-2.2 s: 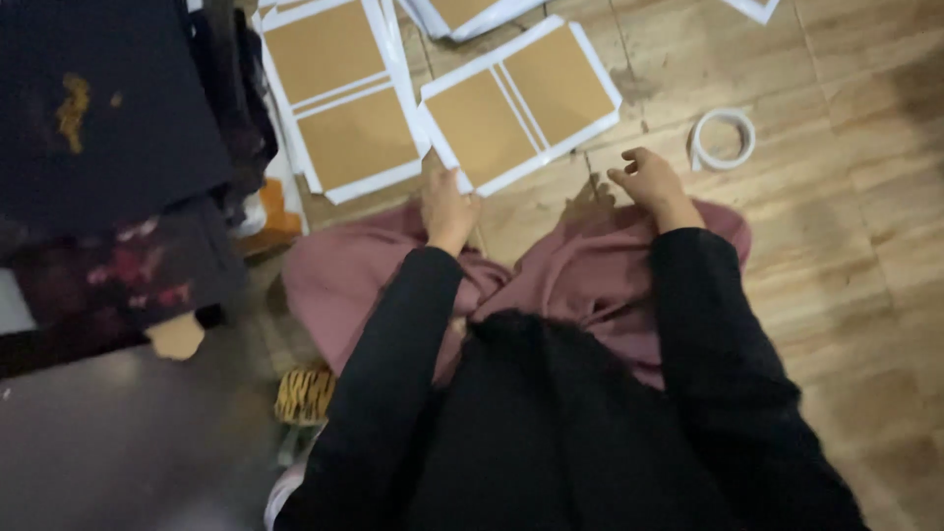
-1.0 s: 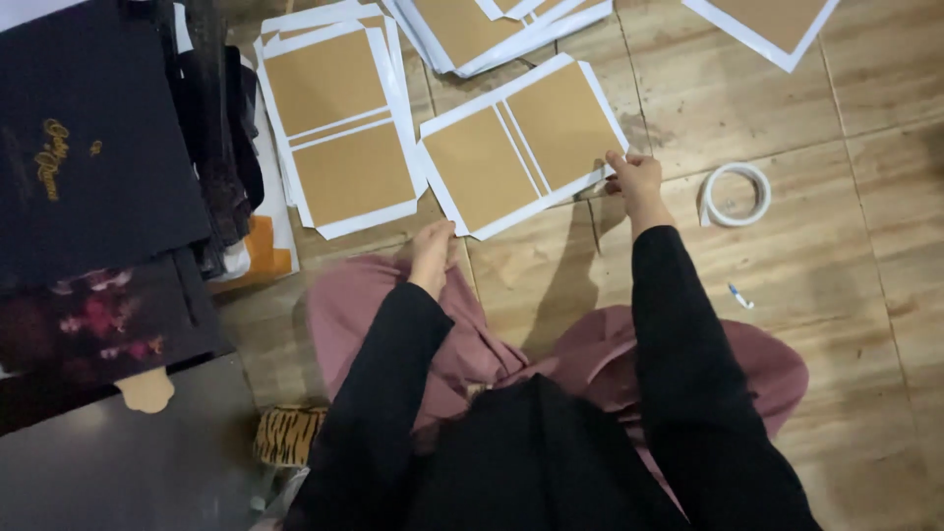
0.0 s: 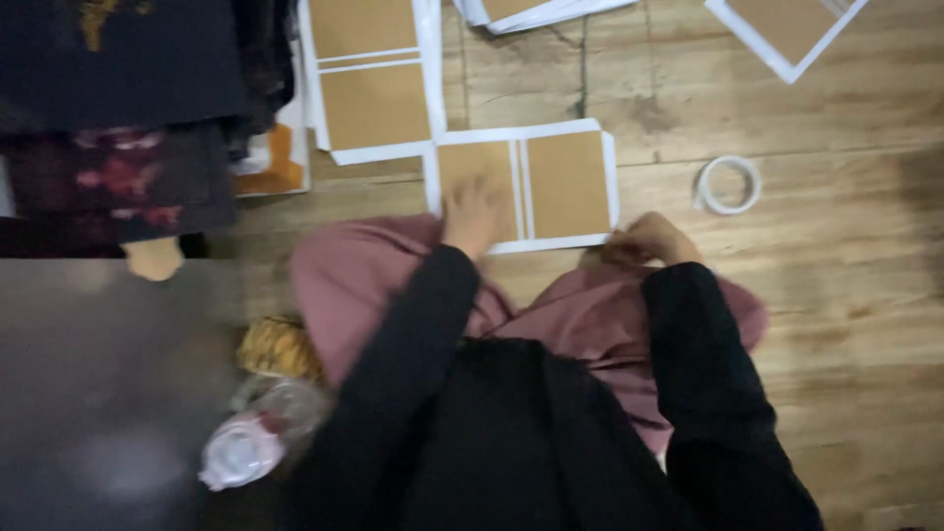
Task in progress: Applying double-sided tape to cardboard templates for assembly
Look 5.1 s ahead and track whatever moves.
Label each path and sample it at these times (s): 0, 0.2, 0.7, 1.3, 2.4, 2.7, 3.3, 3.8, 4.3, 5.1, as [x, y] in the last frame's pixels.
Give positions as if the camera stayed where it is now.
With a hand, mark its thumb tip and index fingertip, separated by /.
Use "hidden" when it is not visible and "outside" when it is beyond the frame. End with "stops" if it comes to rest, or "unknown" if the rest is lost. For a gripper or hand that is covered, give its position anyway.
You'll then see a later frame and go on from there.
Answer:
brown cardboard template with white border: [522, 187] [538, 176] [533, 159] [546, 173] [508, 134] [524, 122] [512, 142] [510, 133] [510, 133] [521, 142]
white double-sided tape roll: [729, 184] [729, 184] [729, 184] [729, 184] [729, 184] [729, 184] [742, 171] [656, 211] [534, 251] [542, 269]
left hand: [505, 205]/[500, 188] [510, 241]/[513, 198] [505, 233]/[504, 189] [489, 178]/[470, 156] [480, 184]/[473, 147] [509, 213]/[515, 180] [493, 239]/[491, 203] [500, 283]/[480, 274] [489, 218]/[491, 216] [496, 233]/[496, 228]
right hand: [616, 247]/[626, 253] [642, 214]/[654, 203] [562, 223]/[604, 181] [586, 202]/[611, 204] [555, 198]/[576, 159] [564, 204]/[564, 174] [730, 154]/[732, 151] [685, 201]/[680, 178] [555, 241]/[538, 227] [512, 245]/[519, 242]

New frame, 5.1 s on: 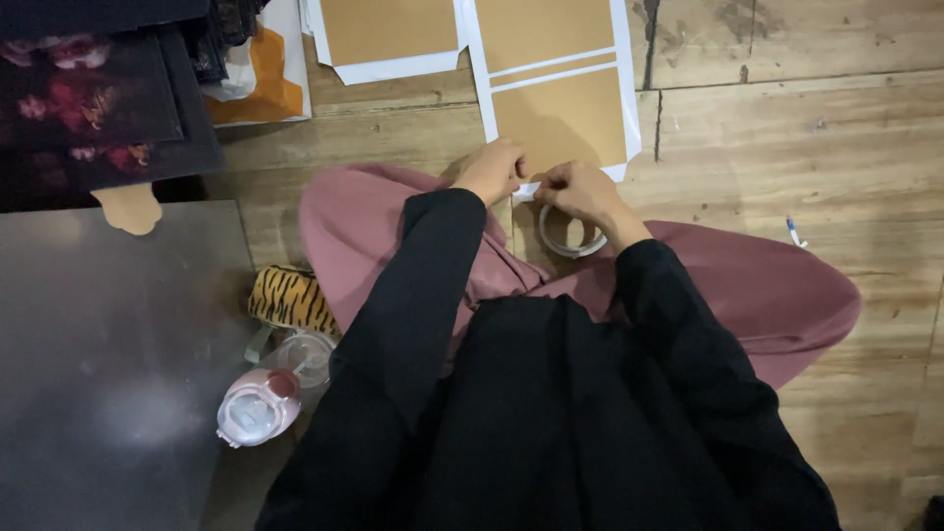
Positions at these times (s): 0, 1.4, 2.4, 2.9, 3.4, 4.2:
white double-sided tape roll: [572, 227] [572, 221] [634, 210] [667, 206] [671, 206] [680, 202]
left hand: [519, 183]/[518, 177] [517, 193]/[520, 179] [512, 166]/[518, 169] [506, 173]/[514, 172] [504, 181]/[513, 174] [511, 163]/[516, 166]
right hand: [538, 197]/[544, 195] [538, 195]/[540, 188] [593, 191]/[598, 188] [620, 182]/[628, 178] [624, 178]/[629, 178] [626, 172]/[630, 175]

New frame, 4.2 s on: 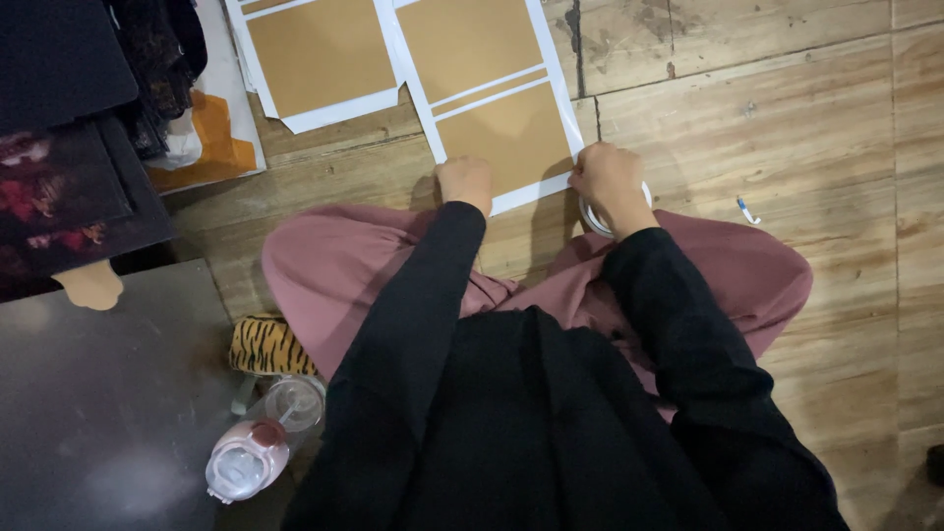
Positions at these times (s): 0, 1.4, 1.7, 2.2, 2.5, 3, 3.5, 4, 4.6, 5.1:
brown cardboard template with white border: [490, 91] [470, 105] [490, 115] [558, 113] [537, 107] [513, 98] [503, 119] stops
white double-sided tape roll: [614, 208] [589, 213] [574, 257] [613, 203] [622, 200] [611, 213] [551, 232] [499, 232] [495, 226] [495, 225]
left hand: [467, 179]/[473, 181] [528, 232]/[510, 186] [467, 183]/[434, 174] [489, 140]/[483, 99] [483, 70]/[489, 11] [484, 168]/[473, 117] [455, 202]/[468, 177] [447, 176]/[436, 149] [443, 176]/[438, 174] [438, 189]/[438, 175]
right hand: [578, 174]/[583, 176] [622, 155]/[621, 165] [545, 200]/[583, 176] [637, 158]/[635, 152] [655, 159]/[655, 137] [616, 166]/[620, 171] [527, 193]/[534, 195] [473, 202]/[476, 199] [464, 195]/[468, 194] [466, 193]/[468, 193]

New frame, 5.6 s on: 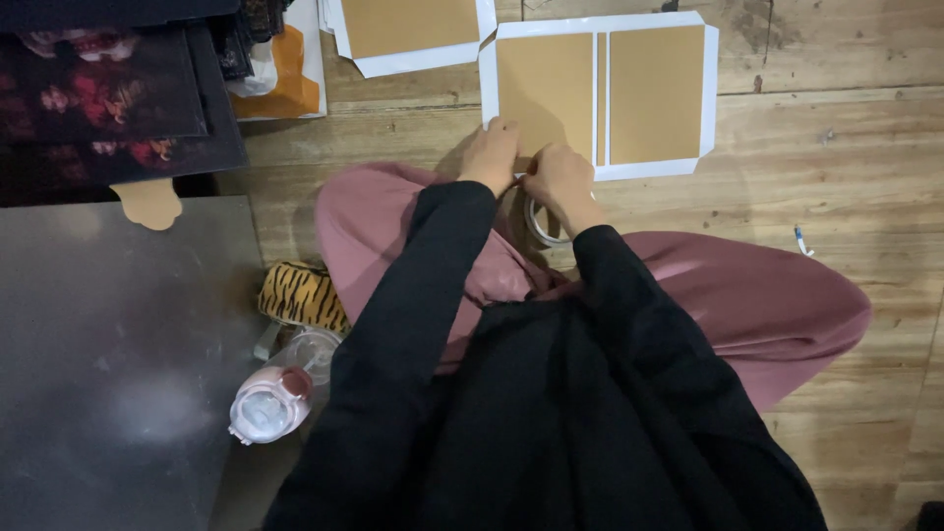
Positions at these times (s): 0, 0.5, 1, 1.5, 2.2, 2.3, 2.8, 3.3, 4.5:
brown cardboard template with white border: [600, 99] [594, 106] [591, 110] stops
white double-sided tape roll: [555, 217] [564, 223] [668, 215] [734, 211] [726, 213] [725, 214] [721, 216] [721, 220] [692, 220]
left hand: [501, 163]/[512, 135] [501, 157]/[506, 140] [499, 150]/[503, 143] [500, 166]/[504, 150] [498, 186]/[504, 154] [497, 186]/[503, 155] [495, 184]/[502, 160] [496, 186]/[503, 161] [644, 196]/[668, 182]
right hand: [531, 179]/[535, 177] [531, 185]/[539, 182] [636, 183]/[645, 181] [704, 183]/[709, 177] [701, 179]/[706, 177] [702, 179]/[706, 177] [697, 179]/[703, 179] [696, 180]/[701, 182] [688, 180]/[694, 182]

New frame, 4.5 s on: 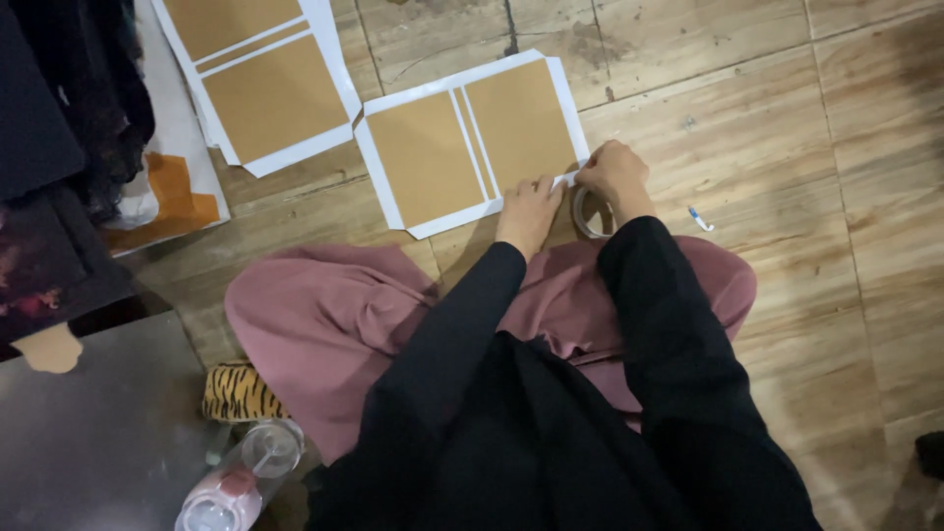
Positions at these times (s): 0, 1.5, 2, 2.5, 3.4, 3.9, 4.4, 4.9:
brown cardboard template with white border: [474, 143] [488, 145] [482, 141] [487, 118] [442, 132] stops
white double-sided tape roll: [597, 211] [574, 250] [571, 242] [554, 251] [559, 234] [510, 255] [484, 265] [505, 262]
left hand: [539, 204]/[555, 186] [409, 200]/[384, 195] [440, 226]/[438, 229] [482, 182]/[460, 172] [393, 146]/[361, 119] [449, 225]/[447, 220] [457, 244]/[453, 237] [462, 247]/[457, 240]
right hand: [582, 176]/[590, 176] [541, 181]/[592, 163] [532, 185]/[586, 162] [512, 199]/[545, 181] [545, 202]/[546, 203] [477, 241]/[483, 235] [470, 236]/[473, 242] [485, 244]/[483, 238]

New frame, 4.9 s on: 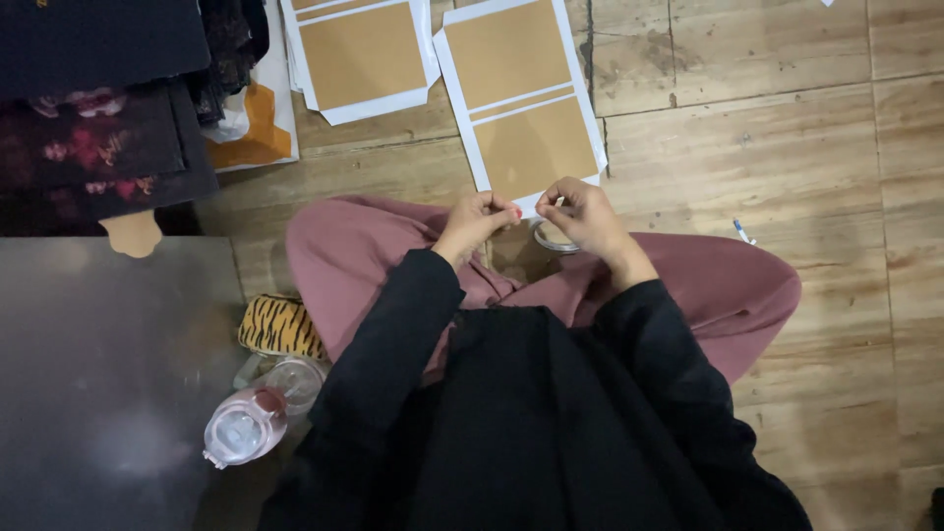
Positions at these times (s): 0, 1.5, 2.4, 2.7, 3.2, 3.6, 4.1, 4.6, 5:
white double-sided tape roll: [559, 232] [562, 234] [567, 236] [575, 237] [628, 214] stops
left hand: [518, 216]/[513, 210] [502, 208]/[498, 199] [499, 210]/[498, 199] [496, 202]/[500, 198] [492, 206]/[495, 201] [495, 221]/[493, 205] stops
right hand: [542, 212]/[542, 207] [533, 206]/[537, 199] [537, 209]/[539, 205] [541, 212]/[543, 205] [598, 198]/[604, 193] [609, 193]/[615, 190] [601, 192]/[610, 189] stops

